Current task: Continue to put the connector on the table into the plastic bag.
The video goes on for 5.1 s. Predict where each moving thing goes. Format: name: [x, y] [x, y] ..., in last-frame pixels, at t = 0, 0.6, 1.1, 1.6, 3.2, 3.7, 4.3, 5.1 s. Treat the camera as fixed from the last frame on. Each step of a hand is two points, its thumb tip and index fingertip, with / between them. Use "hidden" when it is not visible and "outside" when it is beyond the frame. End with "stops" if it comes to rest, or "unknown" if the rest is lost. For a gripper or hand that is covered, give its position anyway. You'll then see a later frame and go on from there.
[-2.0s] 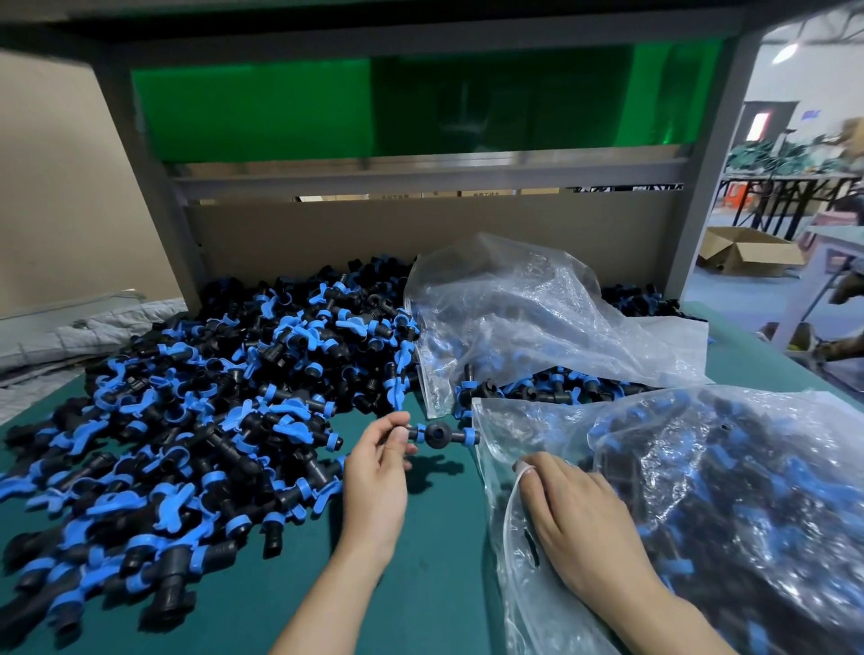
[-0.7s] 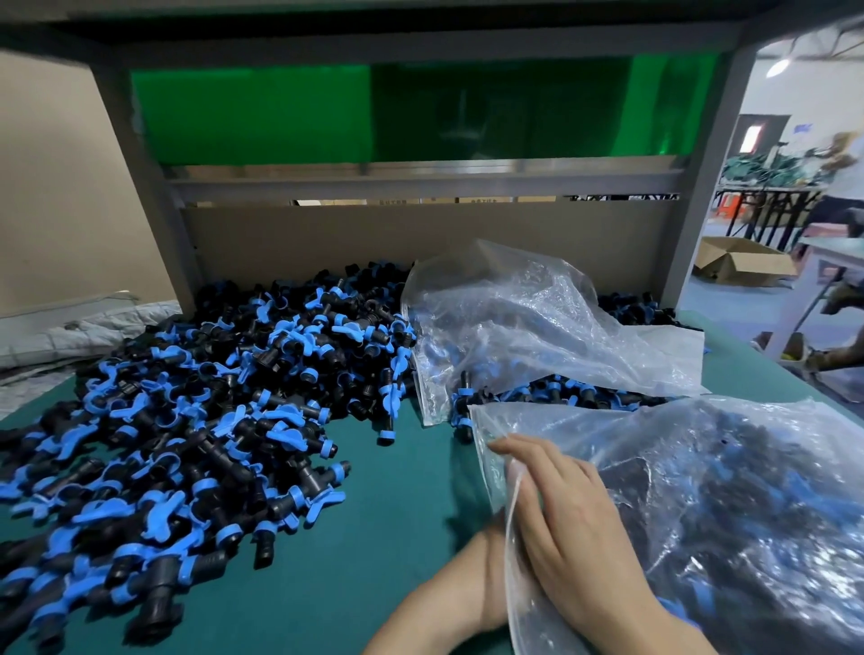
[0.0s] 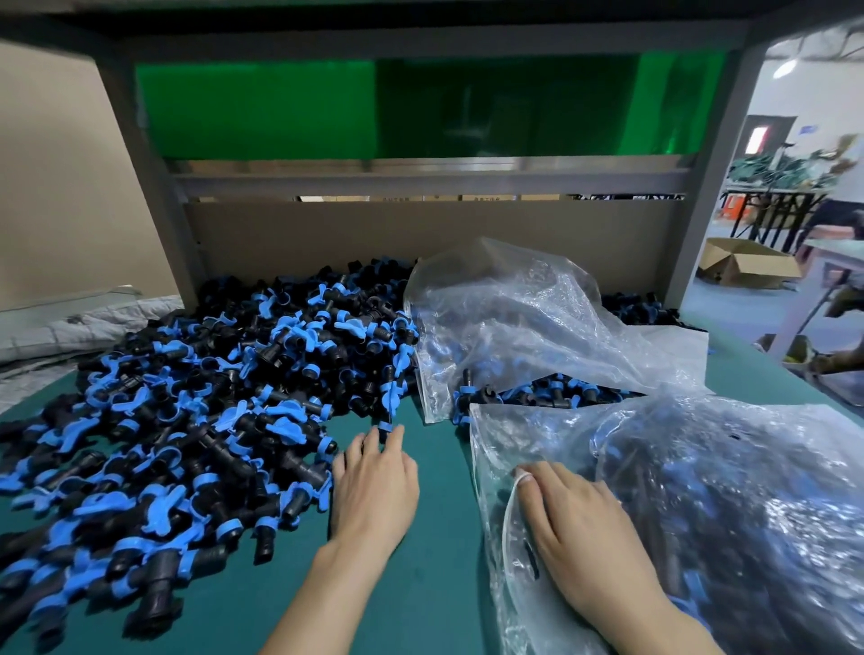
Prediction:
clear plastic bag filled with connectors: [689, 524] [685, 532] [688, 536] [687, 536] [701, 538] [699, 528] [676, 532] [670, 534]
black and blue valve connector: [390, 400] [408, 437] [414, 441] [394, 432] hidden hidden hidden hidden
black and blue valve connector: [463, 404] [463, 404] [463, 404] [463, 404] [463, 404] [463, 404] [418, 436] [400, 437]
left hand: [399, 447]/[393, 415] [371, 428]/[377, 426] [372, 420]/[383, 432] [352, 418]/[365, 426] [444, 449]/[448, 445] [470, 423]/[453, 418] [380, 440]/[390, 438] [365, 428]/[377, 447]
right hand: [523, 487]/[523, 503] [525, 483]/[515, 492] [525, 482]/[517, 490] [525, 480]/[515, 490] [506, 491]/[483, 470] [527, 478]/[500, 460] [529, 479]/[504, 471] [524, 481]/[506, 482]

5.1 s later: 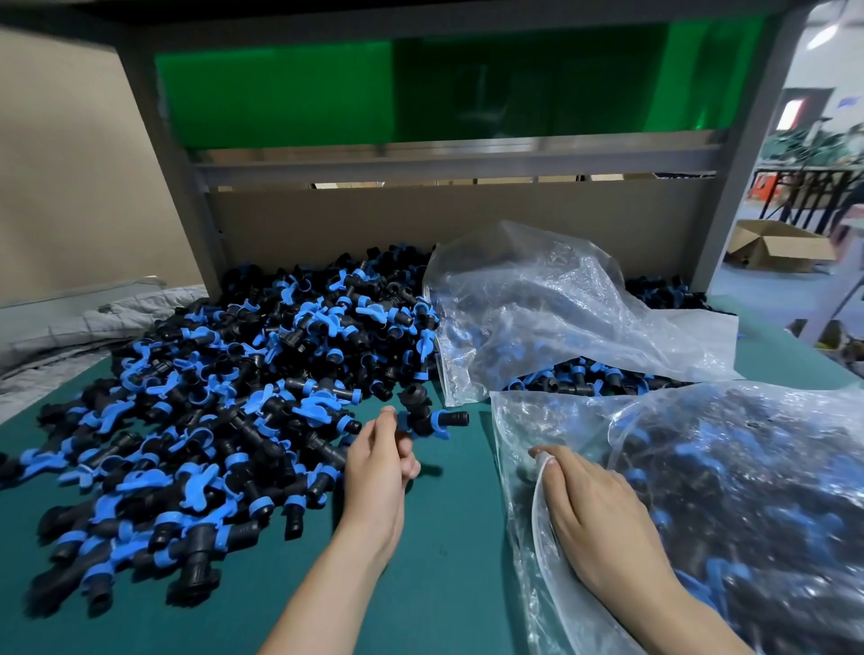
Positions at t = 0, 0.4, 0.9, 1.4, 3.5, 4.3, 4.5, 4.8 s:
clear plastic bag filled with connectors: [699, 517] [701, 515] [719, 521] [704, 521] [726, 519] [698, 519] [701, 518] [705, 520]
black and blue valve connector: [423, 420] [434, 428] [449, 441] [443, 407] hidden hidden hidden hidden
black and blue valve connector: hidden hidden hidden hidden hidden [437, 427] [444, 430] [474, 452]
left hand: [388, 411]/[400, 429] [400, 405]/[399, 436] [407, 401]/[404, 456] [410, 411]/[420, 411] [470, 426]/[487, 422] [408, 412]/[412, 407] [423, 442]/[425, 428] [439, 444]/[444, 444]
right hand: [548, 463]/[529, 465] [548, 463]/[529, 467] [549, 461]/[530, 465] [547, 460]/[528, 465] [532, 471]/[504, 455] [542, 465]/[527, 464] [544, 465]/[527, 457] [539, 470]/[518, 444]

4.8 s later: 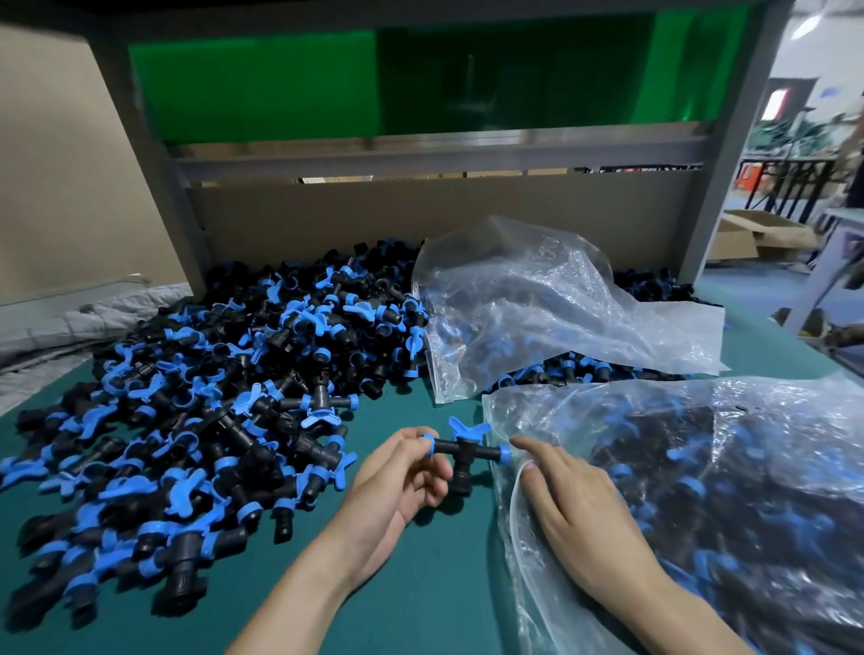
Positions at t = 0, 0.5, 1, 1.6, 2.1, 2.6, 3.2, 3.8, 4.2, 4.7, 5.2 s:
clear plastic bag filled with connectors: [693, 513] [696, 515] [699, 517] [696, 518] [700, 518] [741, 528] [729, 513] [703, 513] stops
black and blue valve connector: [464, 450] [484, 459] [464, 446] [450, 438] [454, 441] hidden hidden hidden hidden hidden hidden
black and blue valve connector: [321, 402] [321, 402] [321, 402] [321, 402] [321, 402] [321, 402] [321, 402] [321, 402] [321, 402] [419, 424] [453, 443]
left hand: [429, 443]/[434, 442] [470, 471]/[480, 446] [435, 438]/[434, 449] [419, 423]/[420, 444] [423, 432]/[430, 437] [532, 413]/[552, 407] [496, 435]/[518, 436] [393, 422]/[384, 388] [385, 418]/[385, 395] [418, 407]/[421, 397] [464, 434]/[457, 399]
right hand: [529, 467]/[508, 440] [514, 477]/[503, 455] [514, 481]/[504, 438] [516, 480]/[502, 462] [526, 470]/[508, 459] [545, 433]/[524, 404] [528, 454]/[509, 426] [531, 473]/[520, 448] stops

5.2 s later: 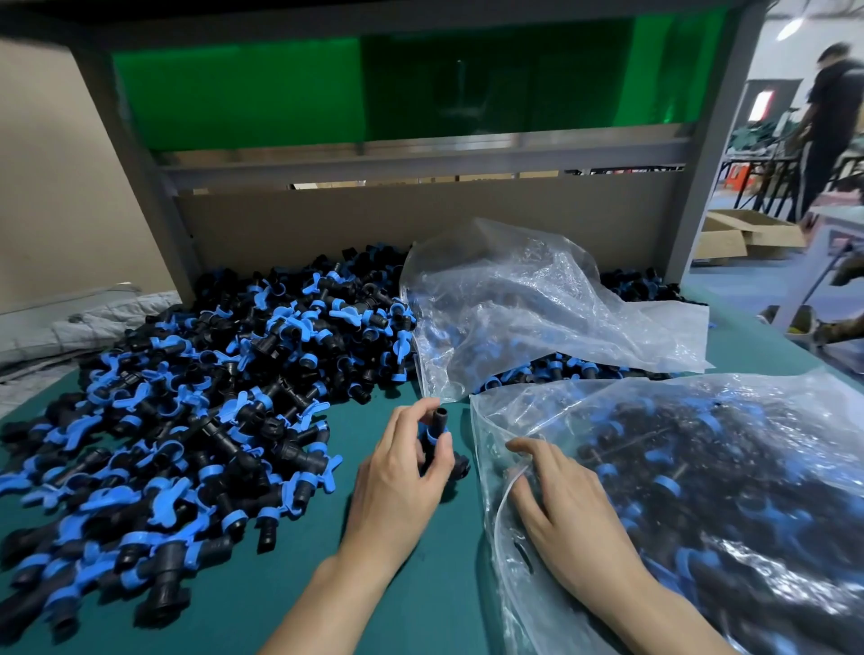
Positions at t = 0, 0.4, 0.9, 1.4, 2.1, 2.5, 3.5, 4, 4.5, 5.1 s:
clear plastic bag filled with connectors: [686, 511] [682, 510] [671, 503] [666, 497] [664, 499] [665, 503] [693, 503] [700, 484] [664, 494] [662, 492]
black and blue valve connector: [436, 446] [424, 434] [412, 400] [430, 412] [431, 412] [433, 414] [496, 437] hidden hidden hidden
left hand: [449, 437]/[442, 402] [391, 405]/[394, 404] [395, 420]/[415, 422] [398, 422]/[407, 427] [402, 419]/[410, 421] [403, 420]/[410, 424] [457, 424]/[461, 432] unknown
right hand: [514, 472]/[504, 446] [516, 473]/[505, 447] [515, 474]/[498, 449] [512, 473]/[496, 452] [512, 475]/[498, 453] [510, 475]/[497, 452] [550, 405]/[518, 395] [562, 407]/[529, 379] [507, 462]/[484, 445] [512, 464]/[494, 452]

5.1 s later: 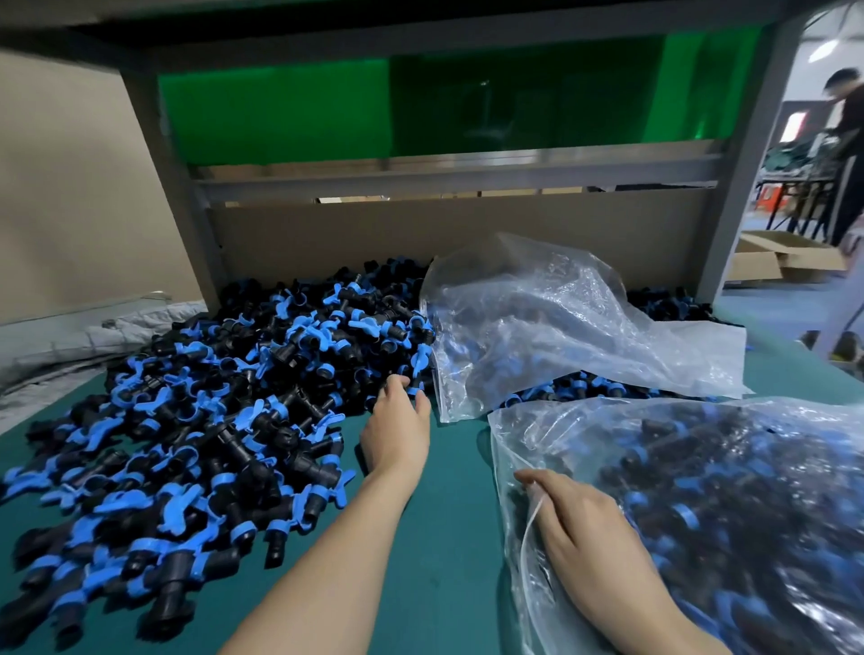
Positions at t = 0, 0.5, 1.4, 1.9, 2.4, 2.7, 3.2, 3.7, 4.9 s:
clear plastic bag filled with connectors: [699, 527] [712, 546] [720, 556] [718, 558] [724, 555] [756, 558] [775, 527] [720, 528] [712, 538]
black and blue valve connector: [419, 362] [465, 444] [495, 479] [501, 478] [483, 461] [493, 459] hidden hidden hidden
left hand: [416, 387]/[402, 383] [425, 443]/[420, 472] [475, 456]/[475, 473] [464, 459]/[465, 469] [447, 454]/[454, 448] [453, 457]/[459, 456] unknown
right hand: [533, 487]/[514, 473] [535, 487]/[522, 445] [541, 488]/[529, 492] [548, 483]/[531, 496] [552, 471]/[525, 466] [566, 415]/[534, 407] [532, 387]/[500, 383] [530, 396]/[514, 404] [539, 482]/[507, 478]

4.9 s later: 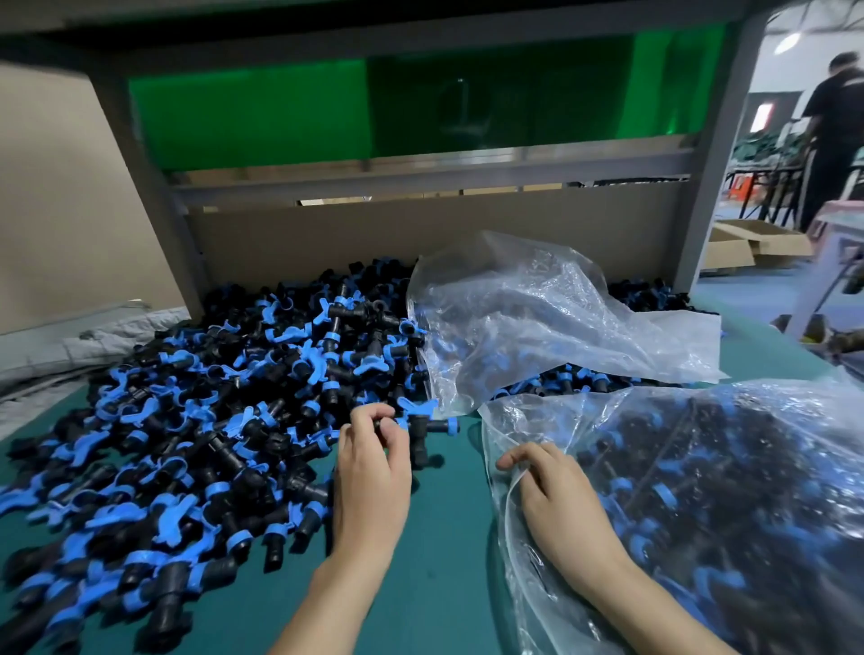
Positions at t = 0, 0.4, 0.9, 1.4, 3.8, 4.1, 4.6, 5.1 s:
clear plastic bag filled with connectors: [693, 517] [697, 520] [691, 517] [693, 517] [689, 502] [676, 501] stops
black and blue valve connector: [417, 425] [460, 447] [456, 446] [452, 445] hidden hidden hidden hidden
black and blue valve connector: hidden hidden hidden hidden hidden hidden [422, 399] [482, 418]
left hand: [390, 421]/[391, 417] [427, 426]/[434, 444] [425, 427]/[434, 443] [425, 428]/[436, 444] [438, 445]/[446, 425] [409, 417]/[400, 388] [405, 401]/[409, 402] [466, 423]/[466, 431]
right hand: [529, 474]/[499, 472] [521, 466]/[496, 456] [523, 467]/[496, 455] [522, 465]/[496, 456] [506, 427]/[479, 428] [524, 480]/[487, 456] [529, 475]/[489, 434] [499, 440]/[497, 440]

